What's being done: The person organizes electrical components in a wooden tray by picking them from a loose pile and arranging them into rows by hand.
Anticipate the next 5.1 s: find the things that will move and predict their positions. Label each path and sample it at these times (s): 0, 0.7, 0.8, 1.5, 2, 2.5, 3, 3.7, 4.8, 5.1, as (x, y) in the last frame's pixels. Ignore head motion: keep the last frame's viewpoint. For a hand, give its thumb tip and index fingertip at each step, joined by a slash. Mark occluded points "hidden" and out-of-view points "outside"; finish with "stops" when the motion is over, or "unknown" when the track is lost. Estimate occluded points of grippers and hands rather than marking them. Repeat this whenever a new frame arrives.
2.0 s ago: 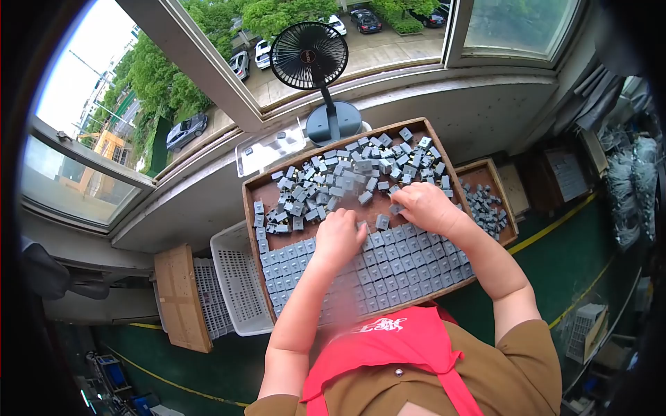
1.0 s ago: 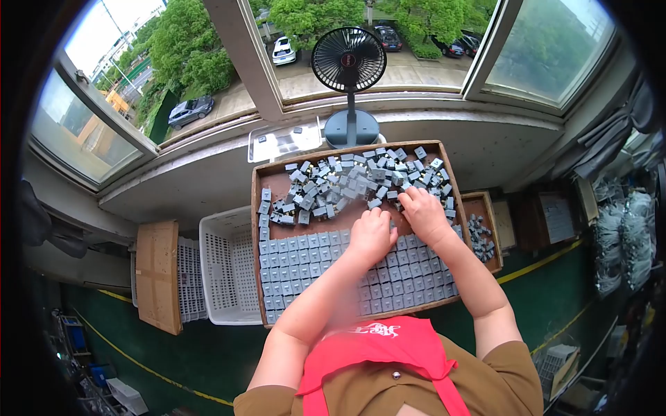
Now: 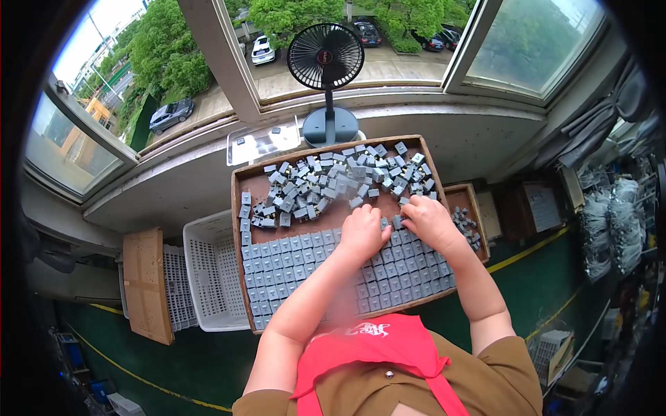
small gray electrical component: hidden hidden hidden hidden (418, 212) (418, 212) (429, 213) stops
left hand: (388, 229)/(377, 215) (394, 230)/(388, 216) (399, 227)/(399, 212) (408, 223)/(403, 207) (409, 226)/(406, 211) (406, 228)/(404, 212) (412, 225)/(408, 208) (422, 222)/(419, 213) (432, 218)/(425, 206) (432, 220)/(424, 206)
right hand: (404, 221)/(406, 213) (415, 216)/(415, 208) (423, 217)/(423, 206) (417, 212)/(422, 203) (428, 211)/(430, 206) (431, 214)/(433, 206) (434, 213)/(428, 206) (442, 215)/(444, 210) (439, 201)/(441, 193) (437, 201)/(435, 197)

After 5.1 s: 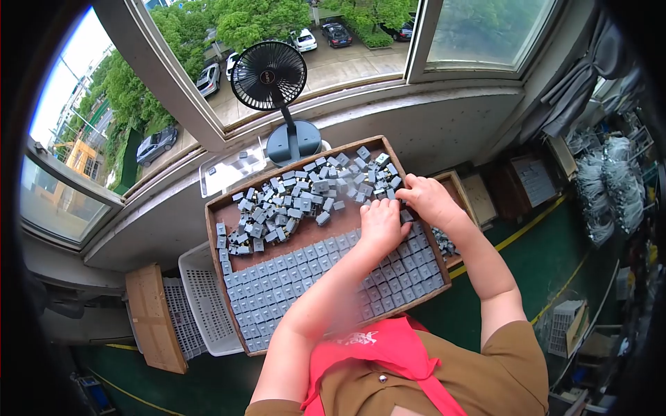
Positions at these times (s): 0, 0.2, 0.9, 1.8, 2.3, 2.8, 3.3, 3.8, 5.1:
left hand: (406, 223)/(395, 209) (406, 224)/(395, 211) (402, 227)/(391, 216) (266, 252)/(264, 247) (236, 252)/(234, 241) (230, 262)/(227, 254) (236, 257)/(236, 255) (247, 258)/(243, 253) (261, 253)/(258, 245)
right hand: (408, 202)/(405, 199) (408, 203)/(406, 200) (413, 205)/(415, 199) (363, 220)/(364, 215) (261, 247)/(250, 234) (254, 254)/(248, 242) (253, 257)/(248, 251) (250, 243)/(249, 236) (288, 245)/(279, 239)

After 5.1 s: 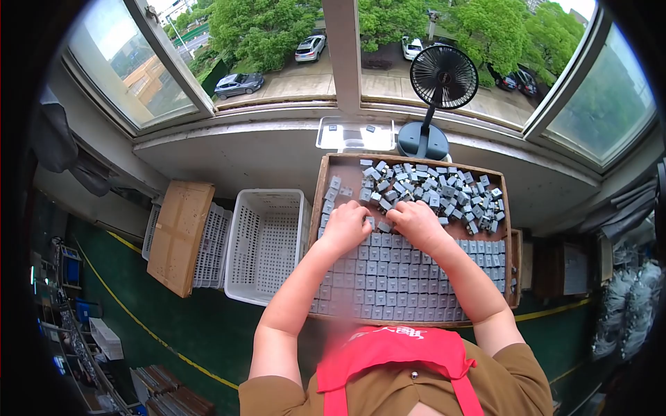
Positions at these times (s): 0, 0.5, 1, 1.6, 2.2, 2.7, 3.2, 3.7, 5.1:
left hand: (368, 222)/(367, 215) (369, 225)/(366, 217) (384, 224)/(385, 215) (393, 216)/(392, 202) (393, 226)/(392, 215) (403, 226)/(399, 218) (413, 229)/(408, 218) (410, 230)/(410, 218) (420, 229)/(416, 222)
right hand: (397, 227)/(393, 218) (385, 229)/(387, 222) (405, 220)/(407, 205) (415, 217)/(415, 207) (411, 227)/(405, 223) (424, 229)/(426, 224) (421, 216)/(426, 209) (444, 222)/(443, 215) (420, 204)/(425, 186)

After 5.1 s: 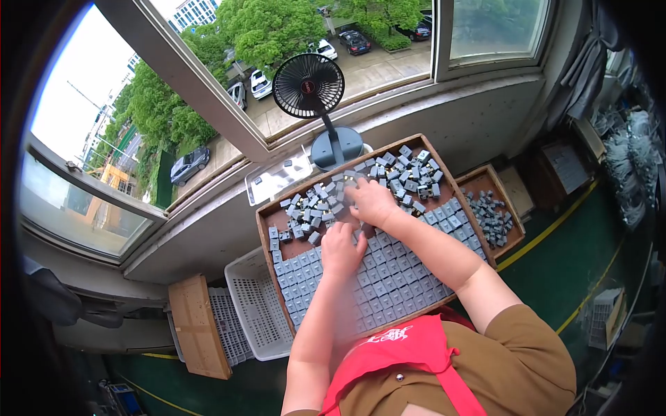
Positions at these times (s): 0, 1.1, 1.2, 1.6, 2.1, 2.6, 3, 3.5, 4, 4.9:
handful of gray electrical components: (364, 200) (403, 274) (402, 275) (411, 269) stops
small gray electrical component: hidden hidden hidden hidden hidden hidden (388, 207) (391, 219) (388, 222) (398, 216)
left hand: (361, 234)/(354, 230) (365, 232)/(360, 220) (370, 234)/(369, 217) (375, 230)/(369, 214) (372, 222)/(366, 211) (372, 220)/(368, 218) (385, 226)/(375, 217) (379, 230)/(367, 217) (383, 225)/(375, 213) (403, 220)/(393, 209)
right hand: (353, 210)/(350, 191) (395, 291)/(380, 276) (395, 295)/(380, 278) (399, 221)/(391, 209) (383, 225)/(380, 217) (388, 220)/(388, 215) (394, 207)/(389, 200) (394, 216)/(395, 209) (411, 194)/(411, 190) (415, 208)/(409, 206)

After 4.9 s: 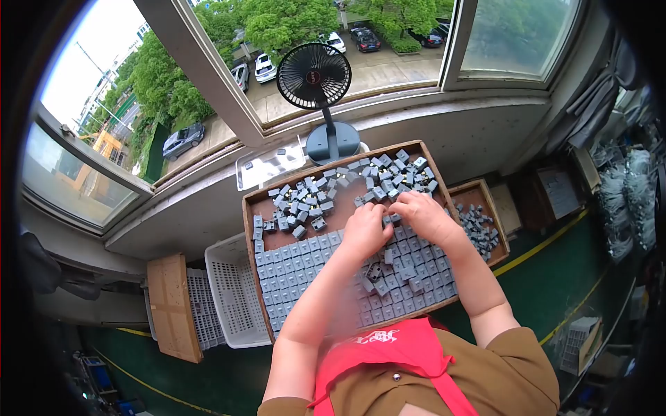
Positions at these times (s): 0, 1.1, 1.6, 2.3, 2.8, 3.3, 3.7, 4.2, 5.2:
small gray electrical component: hidden hidden hidden hidden hidden hidden (430, 178) (431, 206) hidden
left hand: (391, 225)/(382, 212) (411, 217)/(401, 208) (411, 218)/(402, 206) (418, 217)/(408, 204) (429, 211)/(419, 202) (424, 214)/(414, 204) (436, 210)/(427, 200) (430, 213)/(422, 205) (269, 233)/(265, 223)
right hand: (405, 214)/(399, 211) (416, 204)/(419, 197) (421, 206)/(416, 197) (432, 203)/(432, 195) (436, 195)/(432, 186) (437, 198)/(439, 195) (433, 182)/(431, 168) (440, 201)/(434, 195) (336, 229)/(334, 223)

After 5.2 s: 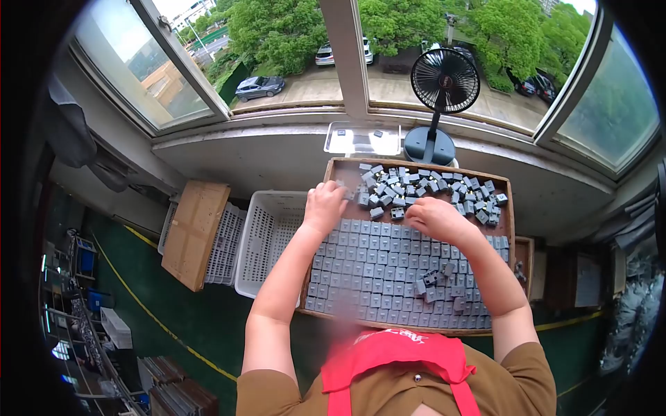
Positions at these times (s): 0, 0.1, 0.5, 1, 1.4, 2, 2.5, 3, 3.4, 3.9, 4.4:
small gray electrical component: hidden hidden hidden hidden hidden hidden hidden hidden (386, 214) (399, 211) (389, 215)
left hand: (345, 202)/(346, 191) (347, 202)/(348, 188) (346, 207)/(345, 198) (348, 207)/(348, 202) (356, 209)/(355, 198) (362, 212)/(360, 199) (370, 211)/(367, 201) (374, 207)/(369, 197) (373, 211)/(368, 202) (393, 215)/(391, 201) (391, 215)/(384, 207)
right hand: (415, 225)/(414, 219) (396, 216)/(396, 210) (393, 208)/(389, 199) (372, 211)/(365, 201) (383, 216)/(382, 213) (372, 189)/(371, 183) (390, 194)/(384, 189) (389, 204)/(386, 195) (390, 204)/(395, 197) (433, 212)/(433, 200) (410, 216)/(414, 205)

